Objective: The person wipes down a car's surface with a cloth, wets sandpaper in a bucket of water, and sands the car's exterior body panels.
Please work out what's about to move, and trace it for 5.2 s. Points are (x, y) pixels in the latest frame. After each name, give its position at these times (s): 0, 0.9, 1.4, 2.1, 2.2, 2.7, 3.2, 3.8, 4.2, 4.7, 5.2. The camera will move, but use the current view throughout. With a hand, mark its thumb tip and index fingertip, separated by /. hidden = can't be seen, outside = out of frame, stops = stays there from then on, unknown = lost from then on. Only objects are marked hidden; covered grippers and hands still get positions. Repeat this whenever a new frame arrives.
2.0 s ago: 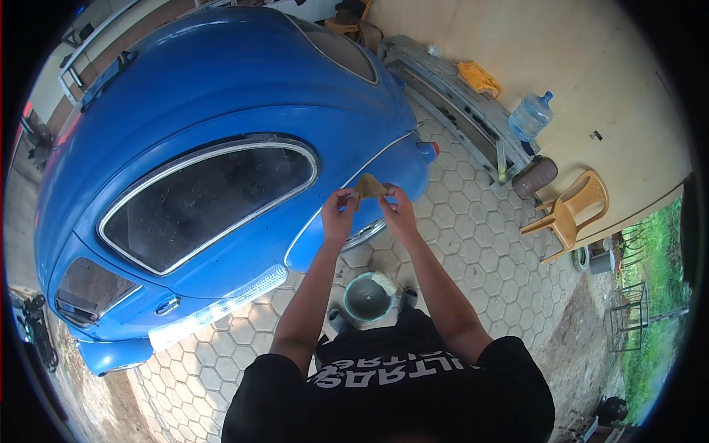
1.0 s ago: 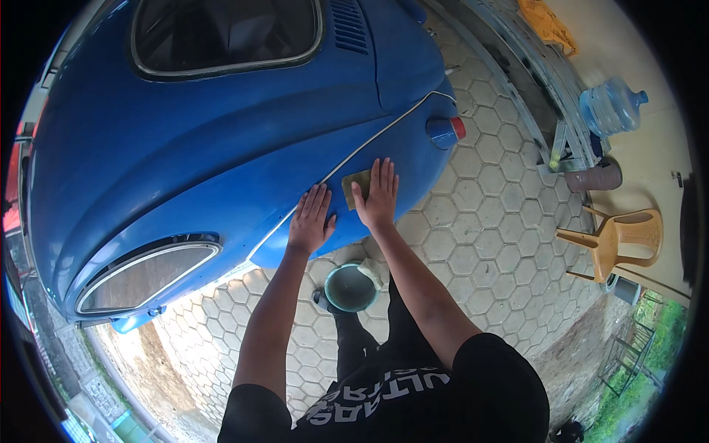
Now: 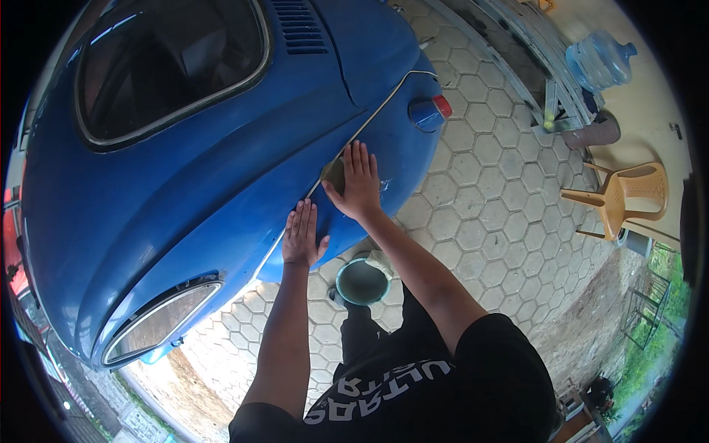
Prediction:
olive-brown sandpaper sheet: (337, 175) (370, 214) (368, 224) (352, 153) (374, 144) (366, 138) (412, 156) (405, 181) (414, 167) (425, 147) (361, 162)
right hand: (330, 178)/(358, 145) (360, 213)/(392, 209) (363, 219)/(377, 226) (351, 151)/(365, 127) (378, 142)/(394, 125) (366, 136)/(384, 116) (412, 153)/(426, 142) (412, 179)/(404, 186) (424, 172)/(412, 179) (423, 144)/(440, 148) (352, 167)/(376, 135)

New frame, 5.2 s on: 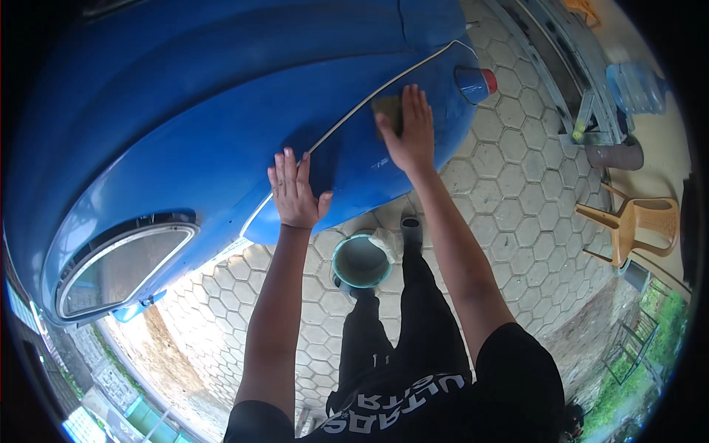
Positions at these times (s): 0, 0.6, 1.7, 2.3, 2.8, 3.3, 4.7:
olive-brown sandpaper sheet: (389, 115) (316, 187) (295, 212) (323, 183) (321, 208) (368, 179) (398, 88)
left hand: (327, 189)/(299, 153) (263, 282)/(251, 270) (300, 292)/(307, 285) (291, 291)/(300, 282) (271, 270)/(262, 243) (339, 172)/(349, 143) (331, 197)/(325, 165)
right hand: (378, 118)/(411, 88) (316, 187)/(335, 154) (298, 216)/(275, 197) (306, 186)/(325, 152) (316, 214)/(317, 195) (361, 179)/(398, 161) (396, 87)/(423, 73)

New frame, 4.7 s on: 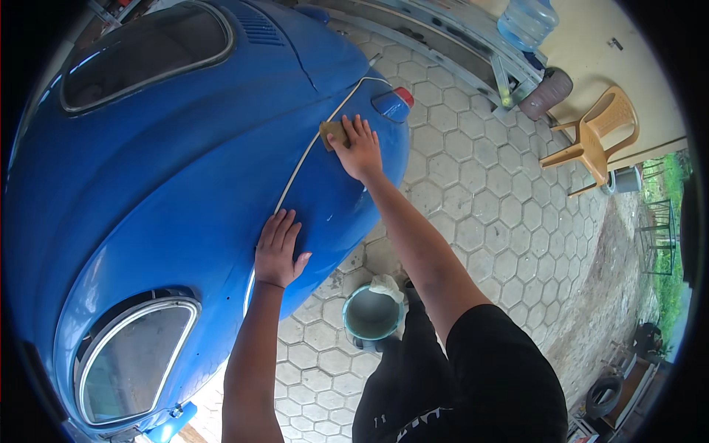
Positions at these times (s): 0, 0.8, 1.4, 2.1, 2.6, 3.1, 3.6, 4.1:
olive-brown sandpaper sheet: (333, 134) (336, 142) (339, 141) (337, 140) (322, 167) (316, 197) (346, 168) (342, 144)
left hand: (312, 248)/(297, 223) (314, 253)/(301, 232) (314, 250)/(303, 230) (317, 245)/(307, 225) (317, 246)/(308, 224) (316, 249)/(305, 228) (326, 257)/(324, 229) (322, 253)/(323, 231)
right hand: (331, 134)/(348, 113) (333, 143)/(348, 126) (335, 142)/(348, 126) (331, 150)/(336, 129) (311, 194)/(310, 161) (320, 220)/(306, 191) (333, 179)/(343, 147) (334, 153)/(347, 127)

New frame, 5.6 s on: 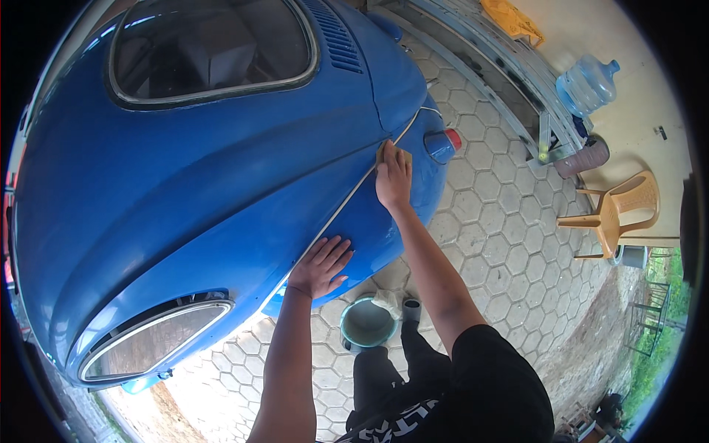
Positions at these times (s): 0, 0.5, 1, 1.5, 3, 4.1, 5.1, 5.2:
olive-brown sandpaper sheet: (393, 157) (390, 158) (379, 157) (316, 210) (313, 176) (309, 185) (277, 197) (281, 197)
left hand: (346, 275)/(351, 253) (345, 275)/(350, 252) (331, 290)/(331, 276) (323, 358)/(310, 348) (196, 234)/(175, 198) (199, 230)/(180, 193) stops
right hand: (384, 163)/(390, 142) (379, 165)/(389, 144) (360, 169)/(375, 149) (301, 231)/(329, 187) (289, 176)/(323, 157) (322, 149)/(316, 151) (244, 217)/(291, 173) (234, 222)/(288, 172)

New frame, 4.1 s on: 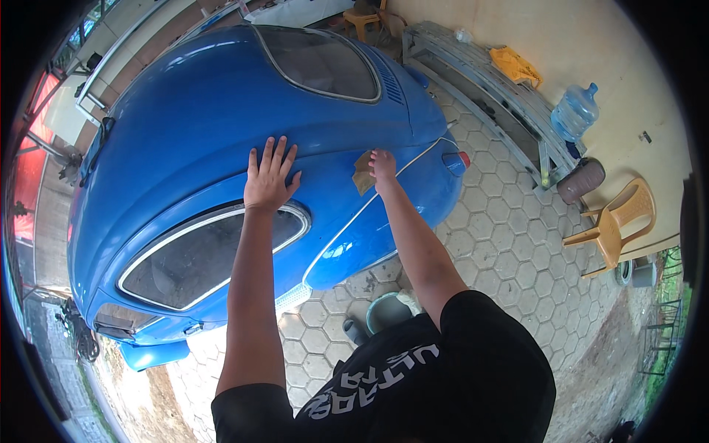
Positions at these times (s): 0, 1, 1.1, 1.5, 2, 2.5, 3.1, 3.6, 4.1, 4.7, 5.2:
olive-brown sandpaper sheet: (364, 173) (351, 164) (353, 165) (360, 160) (306, 168) (347, 156) (305, 162) (288, 166) (294, 168) (285, 170) (354, 166)
left hand: (298, 173)/(295, 145) (300, 173)/(297, 145) (301, 172)/(298, 144) (307, 171)/(302, 143) (207, 170)/(196, 149) (215, 162)/(202, 141) (218, 158)/(207, 137) (214, 164)/(208, 143) (206, 160)/(200, 145) (202, 163)/(195, 149) (274, 149)/(264, 130)
right hand: (377, 149)/(372, 152) (329, 171)/(361, 153) (322, 174)/(359, 153) (341, 159)/(363, 149) (283, 175)/(298, 156) (324, 165)/(334, 147) (278, 173)/(290, 151) (277, 179)/(282, 159) (267, 177)/(279, 155) (275, 188)/(284, 165) (335, 167)/(346, 153)

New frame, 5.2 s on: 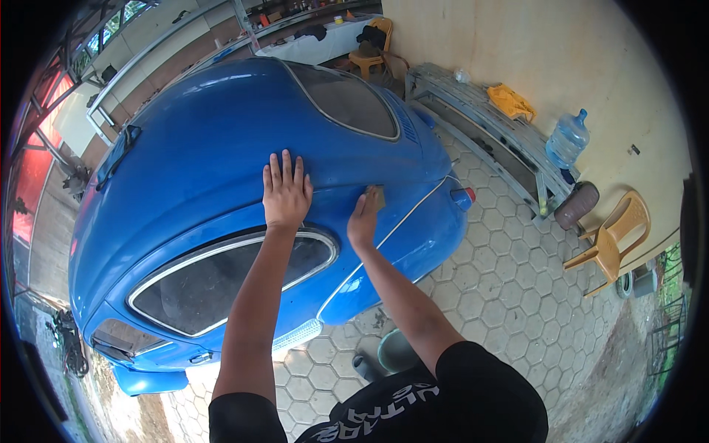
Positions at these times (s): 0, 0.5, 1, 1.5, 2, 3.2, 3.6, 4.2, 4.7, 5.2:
olive-brown sandpaper sheet: (376, 198) (356, 205) (345, 229) (349, 239) (365, 224) (355, 272) (391, 334) (390, 389) (416, 391) (424, 402)
left hand: (305, 177)/(295, 158) (292, 181)/(288, 158) (299, 174)/(297, 151) (295, 174)/(294, 153) (294, 174)/(293, 154) (321, 187)/(319, 169) (362, 364)/(360, 355) (372, 395)/(370, 385) (366, 407)/(366, 398) (378, 415)/(379, 411)
right hand: (358, 199)/(367, 186) (348, 228)/(348, 209) (341, 257)/(331, 242) (347, 262)/(338, 247) (354, 246)/(358, 226) (352, 285)/(354, 274) (413, 321)/(396, 321) (399, 386)/(400, 376) (417, 395)/(413, 384) (420, 404)/(421, 403)

